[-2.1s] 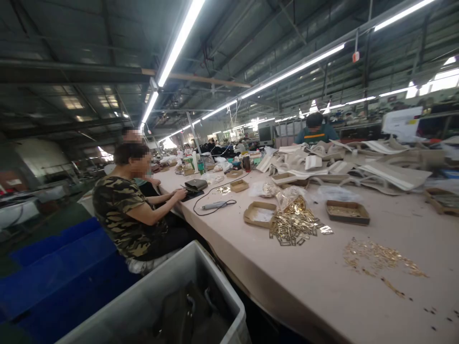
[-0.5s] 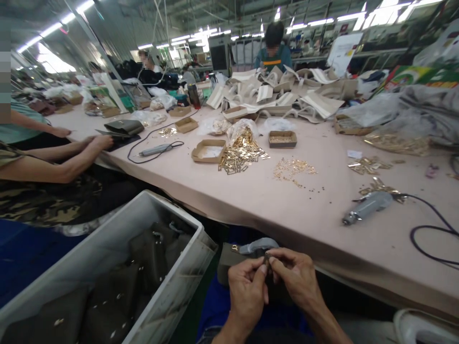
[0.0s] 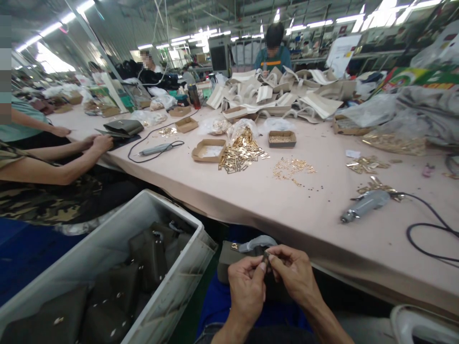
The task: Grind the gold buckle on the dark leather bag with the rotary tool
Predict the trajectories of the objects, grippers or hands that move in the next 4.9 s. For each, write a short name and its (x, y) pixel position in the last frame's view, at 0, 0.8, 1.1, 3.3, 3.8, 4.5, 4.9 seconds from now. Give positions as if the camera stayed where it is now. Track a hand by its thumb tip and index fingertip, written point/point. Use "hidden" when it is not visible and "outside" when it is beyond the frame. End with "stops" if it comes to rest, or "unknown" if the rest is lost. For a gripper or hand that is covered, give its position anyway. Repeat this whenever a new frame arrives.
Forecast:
dark leather bag with gray-wrapped handle: (252, 263) (252, 262) (253, 264) hidden hidden (250, 254) (255, 257)
gold buckle plate: hidden hidden hidden (239, 163) (238, 167) (266, 238) (262, 250)
right hand: (267, 253)/(266, 259) (267, 254)/(265, 256) (267, 253)/(267, 256) (243, 165)/(237, 165) (241, 169)/(240, 171) (270, 232)/(270, 232) (265, 241)/(263, 243)

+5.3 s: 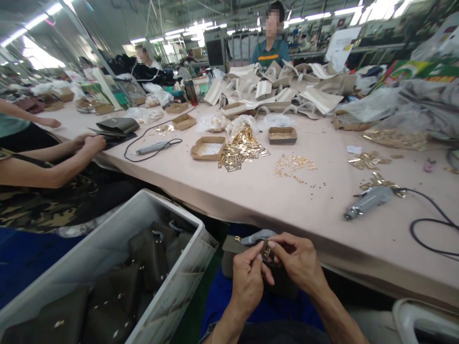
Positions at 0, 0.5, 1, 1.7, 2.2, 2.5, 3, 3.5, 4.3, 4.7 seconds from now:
left hand: (263, 253)/(270, 242) (269, 258)/(270, 244) (268, 258)/(266, 241) (268, 259)/(267, 243) (265, 259)/(271, 246) (266, 259)/(271, 248) (267, 258)/(269, 250) (266, 258)/(269, 251) (265, 262)/(269, 256) (267, 262)/(270, 256)
right hand: (270, 243)/(267, 245) (268, 243)/(268, 247) (269, 243)/(266, 246) (268, 244)/(266, 246) (269, 244)/(266, 248) (269, 245)/(266, 247) (268, 248)/(264, 247) (269, 252)/(264, 253) (270, 260)/(262, 253) (268, 256)/(262, 254)

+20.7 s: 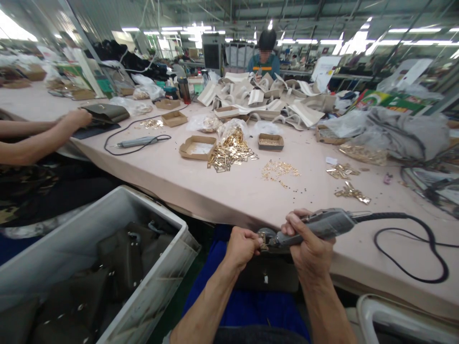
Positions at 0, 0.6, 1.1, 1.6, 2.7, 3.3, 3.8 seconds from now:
left hand: (265, 240)/(263, 243) (266, 240)/(263, 243) (262, 248)/(267, 243) stops

